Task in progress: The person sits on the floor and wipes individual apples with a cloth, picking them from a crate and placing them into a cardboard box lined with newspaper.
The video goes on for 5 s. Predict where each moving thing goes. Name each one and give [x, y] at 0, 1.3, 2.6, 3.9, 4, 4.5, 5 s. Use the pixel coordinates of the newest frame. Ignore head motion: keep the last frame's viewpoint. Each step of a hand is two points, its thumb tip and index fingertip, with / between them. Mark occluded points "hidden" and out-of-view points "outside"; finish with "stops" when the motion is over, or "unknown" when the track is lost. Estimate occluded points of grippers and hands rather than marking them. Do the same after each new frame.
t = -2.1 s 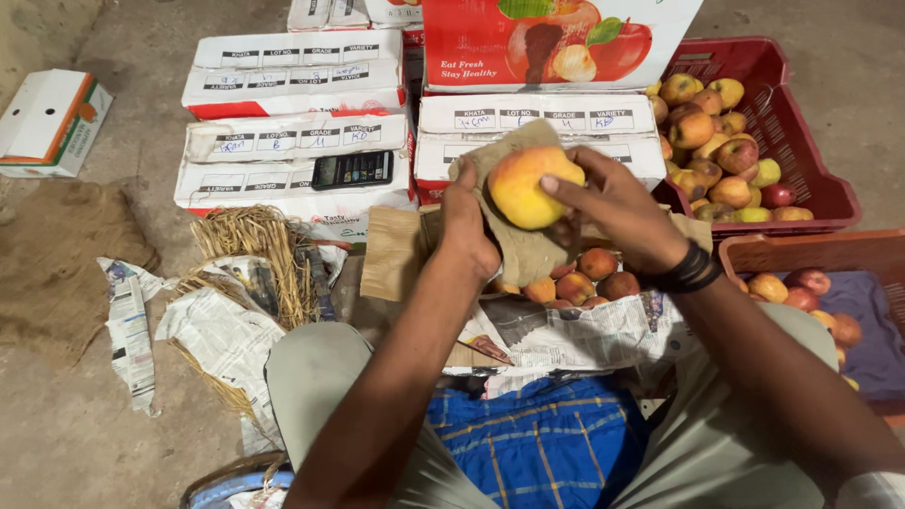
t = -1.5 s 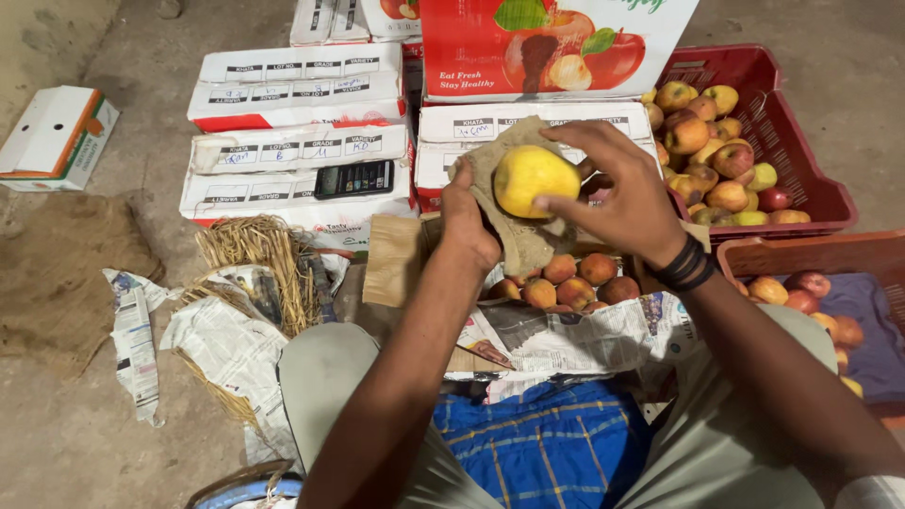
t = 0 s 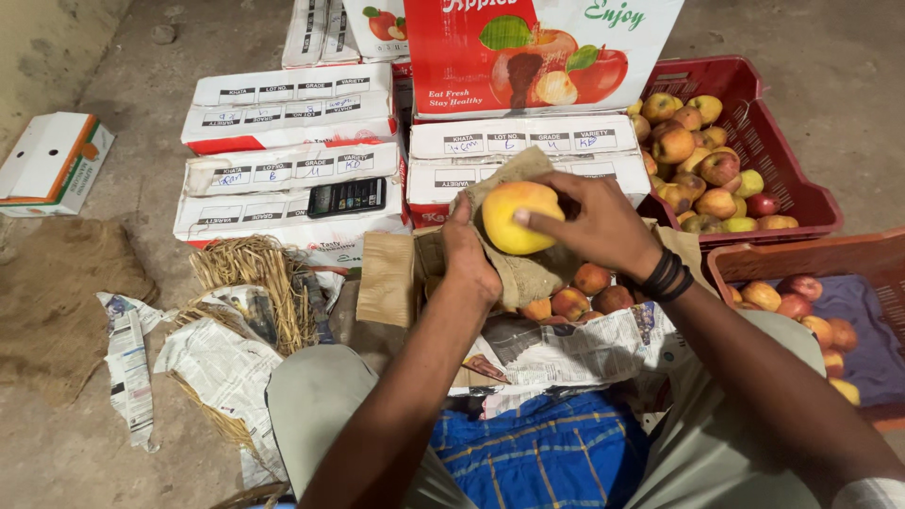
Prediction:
beige wiping cloth: [520, 240] [521, 256] [520, 237] [532, 250] [524, 251] [521, 250] [544, 262]
yellow apple with red blush: [522, 218] [520, 208] [534, 224] [532, 195] [537, 212] [535, 220] [541, 208]
left hand: [459, 195]/[501, 190] [469, 205]/[517, 197] [476, 188]/[527, 196] [481, 187]/[535, 193] [480, 188]/[529, 193] [478, 186]/[529, 194] [490, 195]/[545, 200]
right hand: [518, 222]/[527, 187] [517, 247]/[519, 166] [527, 261]/[516, 176] [530, 243]/[521, 154] [534, 253]/[519, 166] [541, 257]/[525, 161] [539, 247]/[524, 160]

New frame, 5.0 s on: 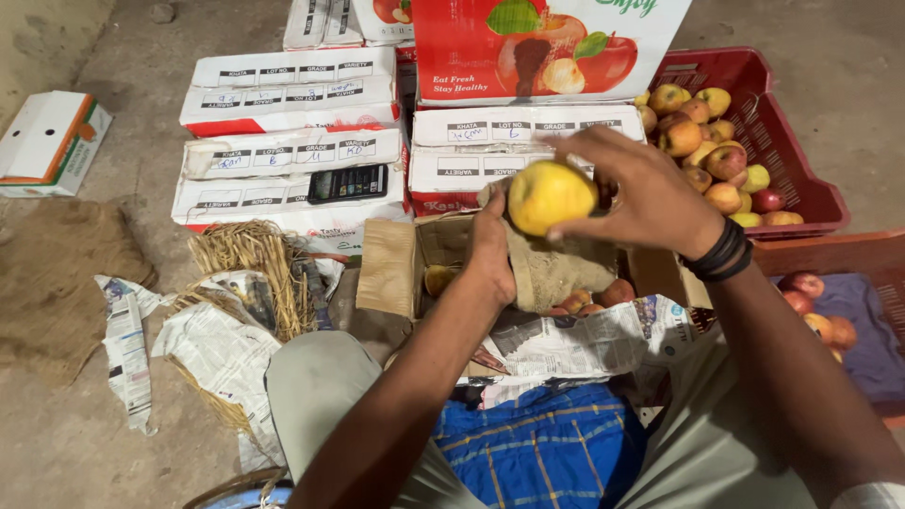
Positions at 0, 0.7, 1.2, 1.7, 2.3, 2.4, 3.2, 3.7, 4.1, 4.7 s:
beige wiping cloth: [549, 254] [542, 249] [530, 247] [521, 238] [539, 247] [531, 244] [523, 222] [528, 234] [544, 246] [508, 219]
yellow apple with red blush: [550, 198] [548, 199] [545, 216] [541, 207] [541, 197] [541, 205] [542, 231] [547, 226] [544, 184] [537, 202]
left hand: [496, 184]/[553, 191] [487, 183]/[538, 189] [487, 179]/[529, 188] [482, 172]/[529, 178] [489, 178]/[540, 182] [483, 175]/[534, 181] [475, 175]/[511, 180] [484, 178]/[531, 185] [486, 175]/[537, 183] [484, 163]/[513, 168]
right hand: [546, 239]/[535, 148] [559, 236]/[553, 151] [559, 257]/[542, 172] [534, 242]/[540, 144] [562, 230]/[550, 151] [561, 235]/[542, 155] [548, 272]/[525, 189] [556, 262]/[535, 177] [546, 231]/[533, 146] [541, 245]/[545, 159]

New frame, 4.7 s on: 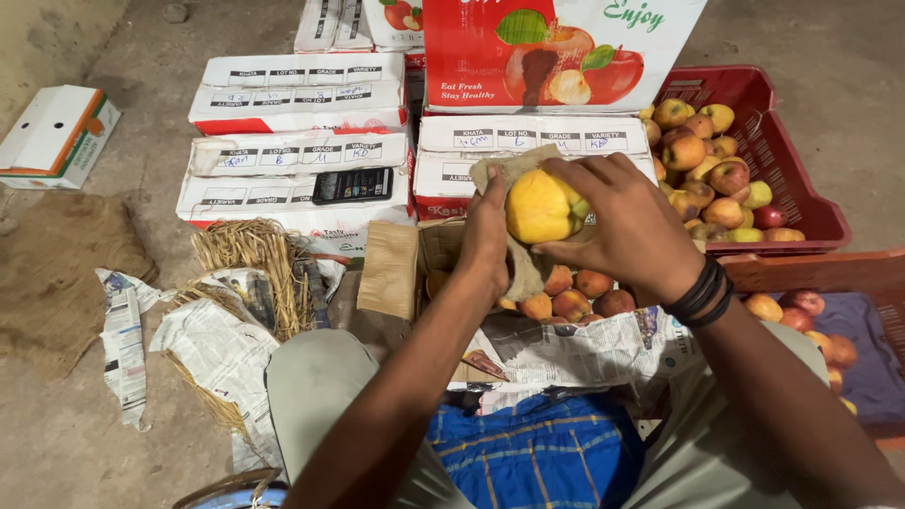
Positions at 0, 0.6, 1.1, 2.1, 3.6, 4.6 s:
beige wiping cloth: [512, 223] [508, 202] [526, 234] [536, 248] [522, 194] [450, 128]
yellow apple with red blush: [543, 206] [529, 214] [528, 195] [547, 185] [643, 200] hidden
left hand: [491, 167]/[519, 173] [467, 161]/[507, 163] [476, 172]/[524, 173] [483, 190]/[531, 185] [458, 163]/[503, 153] [410, 106]/[430, 93]
right hand: [546, 249]/[551, 164] [534, 254]/[531, 158] [548, 245]/[532, 148] [533, 231]/[545, 145] [643, 239]/[642, 162] [525, 241]/[505, 224]

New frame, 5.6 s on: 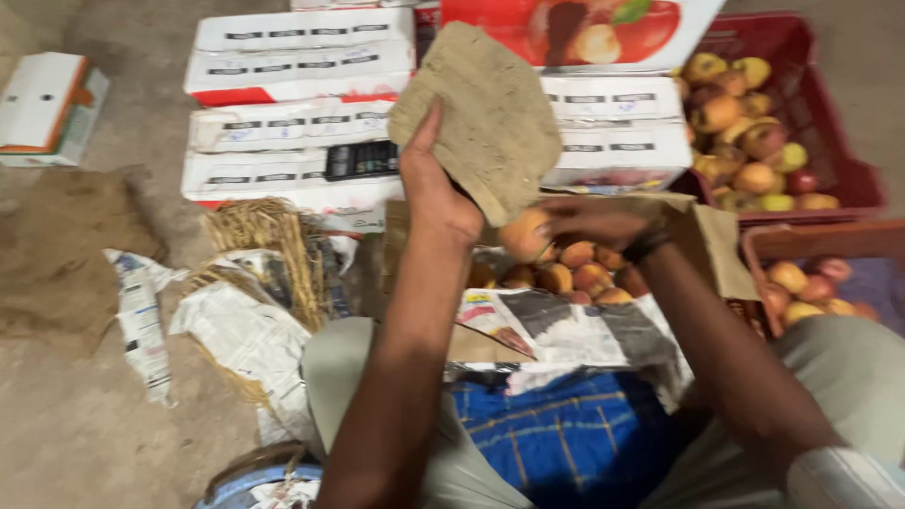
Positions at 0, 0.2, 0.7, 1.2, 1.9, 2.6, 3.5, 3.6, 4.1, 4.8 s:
beige wiping cloth: [477, 120] [504, 144] [579, 211] [581, 236] [588, 252] [572, 238] [589, 226] [586, 226] [619, 254] [602, 229]
orange-yellow streaked apple: [527, 235] [613, 189] [626, 202] [603, 230] [610, 226] [614, 216] [610, 231] [609, 231] [653, 199] [646, 226]
left hand: [436, 106]/[458, 90] [455, 122]/[481, 109] [546, 171]/[573, 166] [550, 188]/[592, 197] [551, 197]/[591, 201] [537, 190]/[579, 188] [550, 185]/[591, 185] [545, 184]/[584, 179] [577, 193]/[631, 193] [563, 181]/[608, 183]
right hand: [541, 233]/[534, 220] [638, 200]/[608, 154] [656, 220]/[659, 150] [615, 231]/[603, 204] [624, 222]/[623, 198] [628, 245]/[645, 182] [616, 224]/[627, 204] [617, 227]/[629, 192] [645, 225]/[687, 156] [626, 267]/[665, 180]

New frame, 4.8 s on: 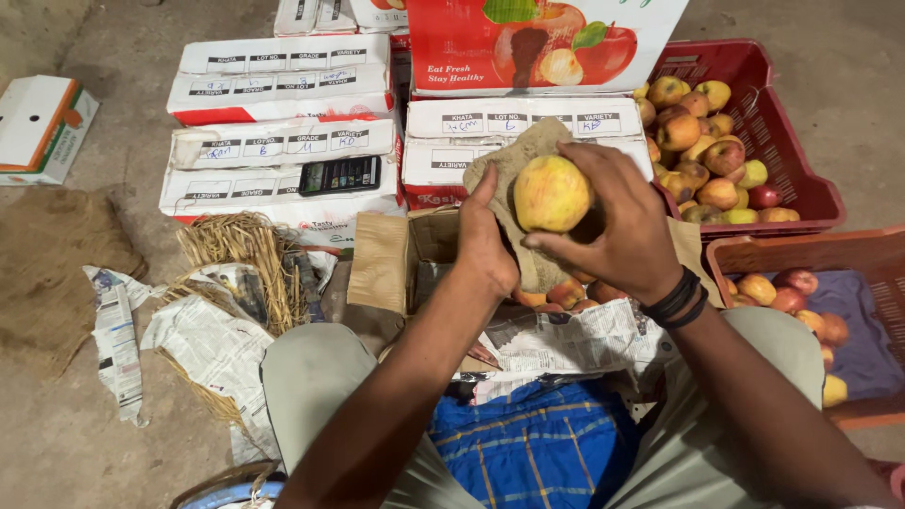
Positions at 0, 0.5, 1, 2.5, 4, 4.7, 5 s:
beige wiping cloth: [532, 209] [538, 216] [538, 220] [536, 210] [520, 205] [553, 219] [536, 206]
orange-yellow streaked apple: [552, 195] [553, 212] [548, 226] [554, 220] [553, 191] [586, 183] [554, 206]
left hand: [492, 162]/[537, 165] [497, 169]/[546, 174] [497, 177]/[540, 185] [501, 165]/[547, 172] [472, 174]/[516, 166] [522, 157]/[564, 163] [504, 154]/[548, 172]
right hand: [536, 234]/[565, 151] [573, 188]/[560, 165] [541, 256]/[543, 172] [552, 234]/[551, 178] [555, 224]/[565, 154] [560, 193]/[605, 143] [550, 245]/[558, 159]

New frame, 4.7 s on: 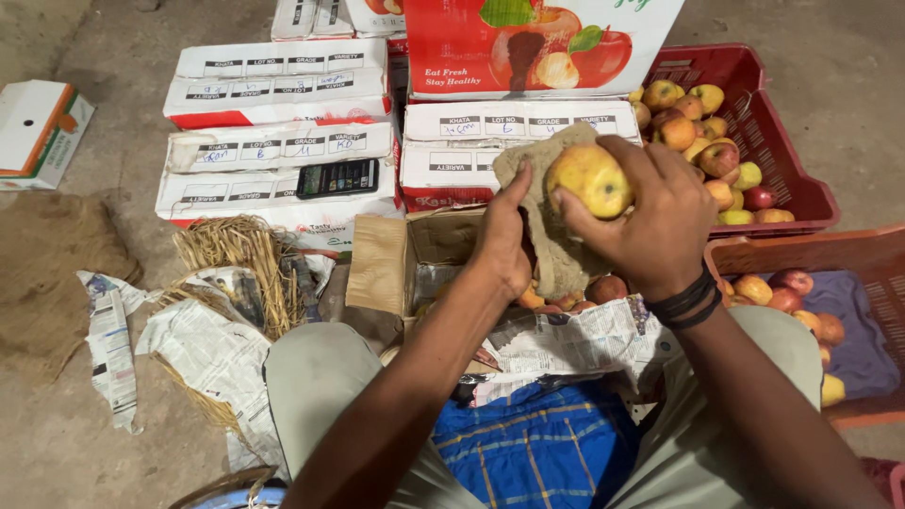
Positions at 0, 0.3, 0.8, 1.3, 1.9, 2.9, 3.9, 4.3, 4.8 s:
beige wiping cloth: [554, 219] [537, 206] [553, 230] [545, 208] [549, 229] [559, 247] [550, 224] [542, 204] [555, 244]
orange-yellow streaked apple: [588, 182] [556, 205] [575, 176] [581, 172] [562, 169] [581, 171] [563, 188] [562, 246] [572, 185]
left hand: [524, 157]/[564, 164] [505, 155]/[549, 173] [519, 162]/[567, 177] [510, 154]/[556, 168] [508, 163]/[553, 172] [526, 177]/[572, 191] [509, 161]/[548, 179] [506, 161]/[545, 177] [514, 170]/[557, 190]
right hand: [562, 192]/[606, 143] [552, 243]/[560, 159] [557, 215]/[598, 136] [576, 230]/[579, 147] [561, 225]/[571, 143] [571, 210]/[576, 136] [548, 237]/[569, 145] [552, 287]/[548, 196] [571, 215]/[582, 142]

